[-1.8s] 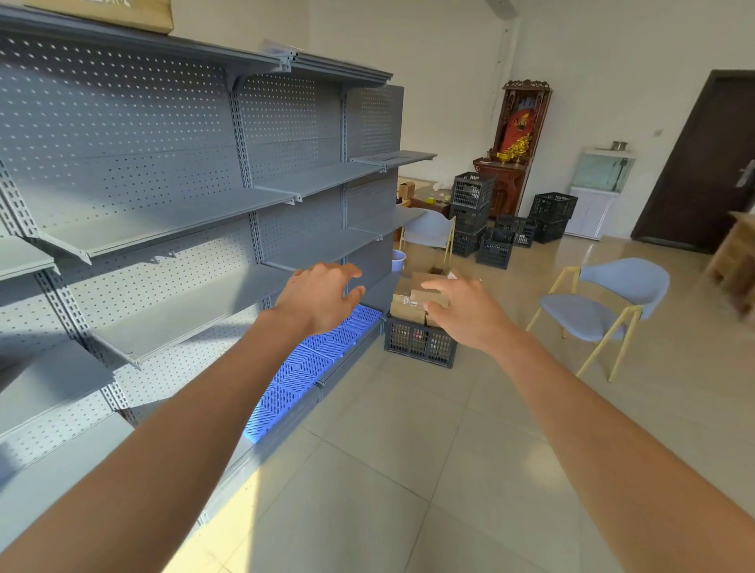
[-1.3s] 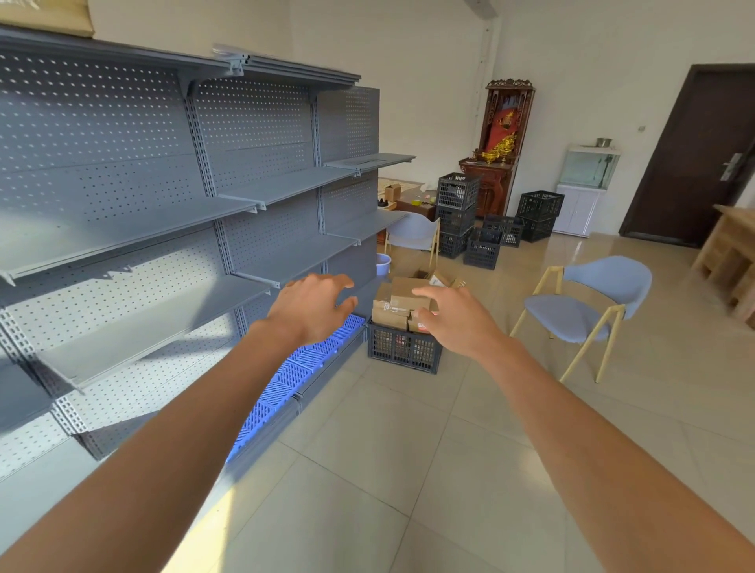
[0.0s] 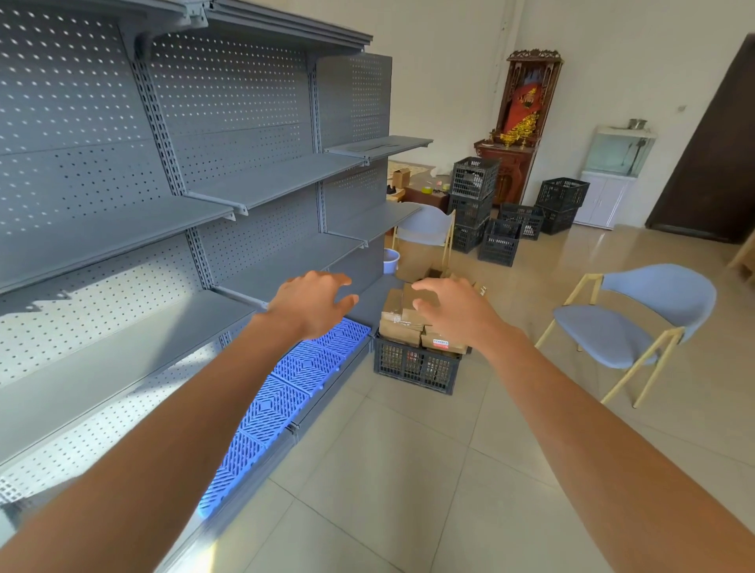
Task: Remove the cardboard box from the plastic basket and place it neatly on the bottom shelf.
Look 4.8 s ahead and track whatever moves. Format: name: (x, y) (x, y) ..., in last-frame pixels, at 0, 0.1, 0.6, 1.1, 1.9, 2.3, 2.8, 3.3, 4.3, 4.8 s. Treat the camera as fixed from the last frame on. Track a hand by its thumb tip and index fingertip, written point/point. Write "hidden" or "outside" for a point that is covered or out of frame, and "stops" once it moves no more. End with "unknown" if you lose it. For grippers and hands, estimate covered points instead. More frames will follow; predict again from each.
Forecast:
left hand: (354, 295)/(347, 277) (367, 291)/(359, 275) (379, 280)/(371, 264) (344, 254)/(340, 244) (378, 230)/(374, 222) (384, 223)/(379, 216) (346, 223)/(343, 219) (343, 214)/(340, 211) (337, 222)/(335, 220) (351, 230)/(350, 229)
right hand: (418, 298)/(414, 283) (433, 295)/(426, 281) (432, 287)/(427, 274) (378, 261)/(379, 250) (416, 235)/(414, 227) (415, 224)/(413, 219) (374, 222)/(374, 221) (368, 218)/(367, 215) (358, 228)/(358, 227) (371, 236)/(372, 236)

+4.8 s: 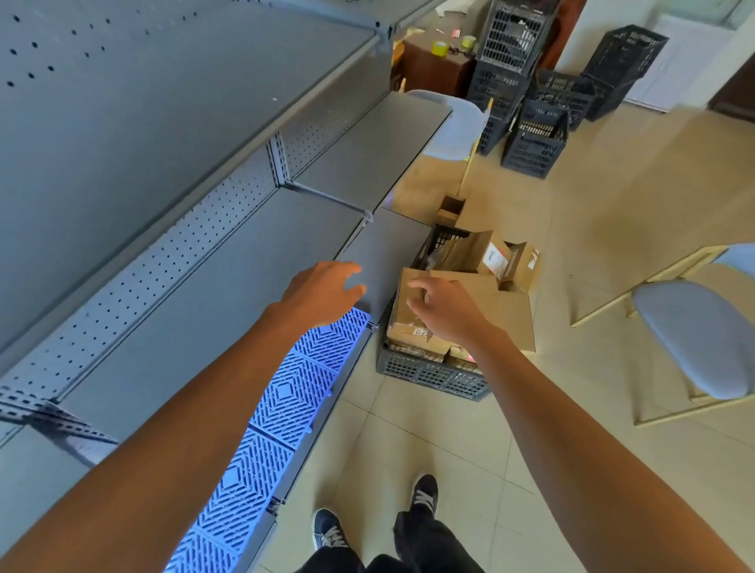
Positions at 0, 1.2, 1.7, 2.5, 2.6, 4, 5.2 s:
cardboard box with white shipping label: (460, 295) (460, 295) (467, 297) (465, 298) (469, 291) (479, 197) (455, 225)
left hand: (362, 284)/(355, 265) (463, 277)/(455, 273) (447, 283)/(435, 277) (446, 283)/(426, 270) (449, 275)/(428, 262) (479, 191)/(454, 184) (413, 224)/(399, 226)
right hand: (411, 294)/(409, 281) (513, 296)/(509, 291) (496, 294)/(498, 284) (491, 292)/(504, 280) (496, 285)/(511, 273) (505, 180)/(522, 183) (504, 224)/(514, 199)

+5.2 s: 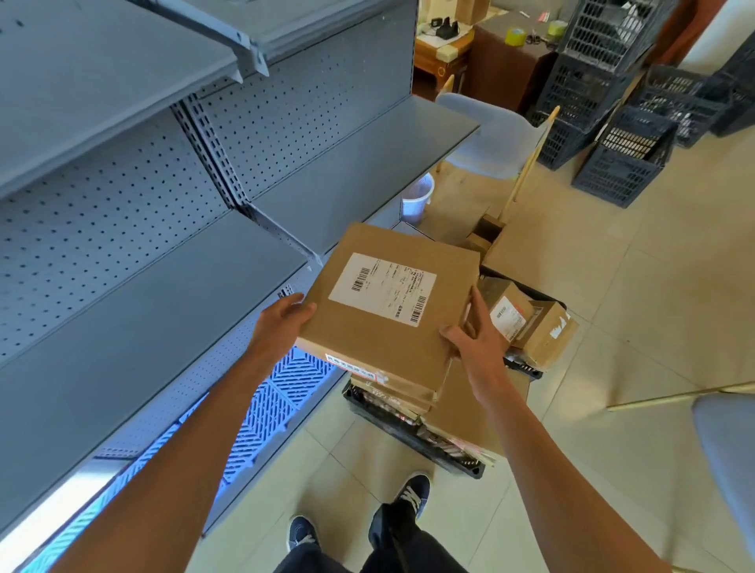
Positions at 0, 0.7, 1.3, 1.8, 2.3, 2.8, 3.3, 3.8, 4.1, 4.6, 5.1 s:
cardboard box with white shipping label: (389, 305) (288, 367) (275, 393) (228, 487) (162, 535) (196, 502) (192, 490) (166, 521) (126, 560) outside outside
left hand: (314, 302)/(308, 298) (235, 394)/(231, 377) (271, 463)/(229, 442) (141, 522)/(113, 491) (116, 572)/(110, 522) (169, 540)/(161, 513) (173, 522)/(157, 501) (150, 553)/(135, 535) outside outside outside
right hand: (438, 328)/(473, 288) (343, 402)/(363, 369) (299, 442)/(366, 397) (276, 515)/(310, 459) (215, 548)/(241, 502) (235, 499)/(241, 474) (217, 496)/(228, 464) (193, 528)/(197, 486) (161, 557)/(160, 515) outside outside

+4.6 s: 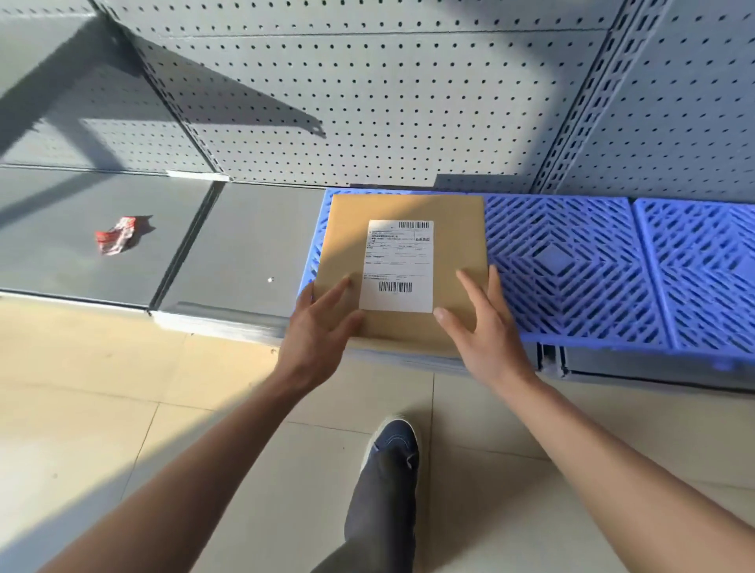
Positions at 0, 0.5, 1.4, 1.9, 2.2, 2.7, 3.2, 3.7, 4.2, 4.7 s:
cardboard box with white shipping label: (402, 269) (381, 258) (371, 246) (355, 236) stops
left hand: (359, 309)/(349, 273) (328, 306)/(328, 278) (339, 329)/(347, 290) (511, 319)/(509, 273) outside unknown
right hand: (438, 309)/(457, 268) (395, 332)/(405, 279) (420, 320)/(406, 272) (628, 349)/(625, 288) outside unknown

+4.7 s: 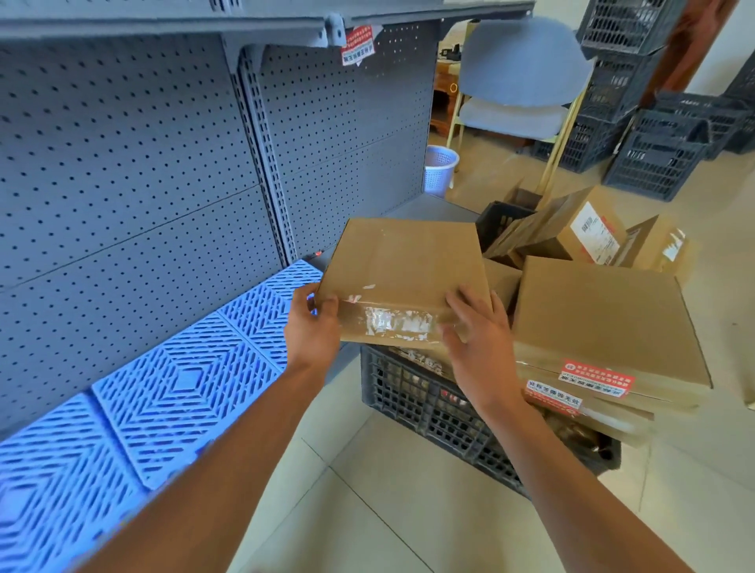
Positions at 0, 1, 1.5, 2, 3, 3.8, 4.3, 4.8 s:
cardboard box with torn tape: (403, 275) (260, 316) (236, 326) (269, 337) (276, 350) (95, 418) outside outside
left hand: (329, 291)/(324, 286) (174, 357)/(166, 338) (207, 384)/(152, 323) (258, 421)/(199, 347) (179, 373)/(175, 349) outside outside outside
right hand: (444, 320)/(449, 290) (348, 361)/(341, 330) (283, 369)/(287, 323) (229, 353)/(311, 292) (302, 336)/(369, 293) (173, 355)/(177, 350) (89, 418)/(129, 363) outside/(26, 423)

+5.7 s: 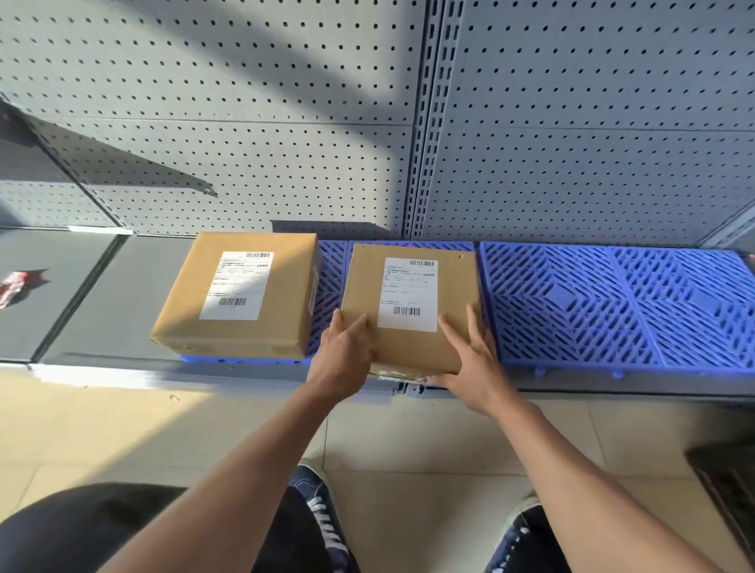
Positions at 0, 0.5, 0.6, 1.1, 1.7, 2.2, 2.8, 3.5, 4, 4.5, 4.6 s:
cardboard box with torn tape: (412, 307) (403, 298) (399, 296) (375, 292) (375, 293) (382, 308) (382, 308) hidden hidden hidden hidden
left hand: (368, 347)/(364, 316) (305, 322)/(304, 311) (291, 330)/(298, 317) (271, 354)/(293, 317) (304, 325)/(305, 311) (470, 338)/(466, 312) outside outside outside outside outside
right hand: (429, 377)/(445, 314) (429, 357)/(433, 314) (426, 354)/(427, 312) (406, 349)/(403, 308) (398, 343)/(401, 303) (556, 387)/(545, 348) outside unknown

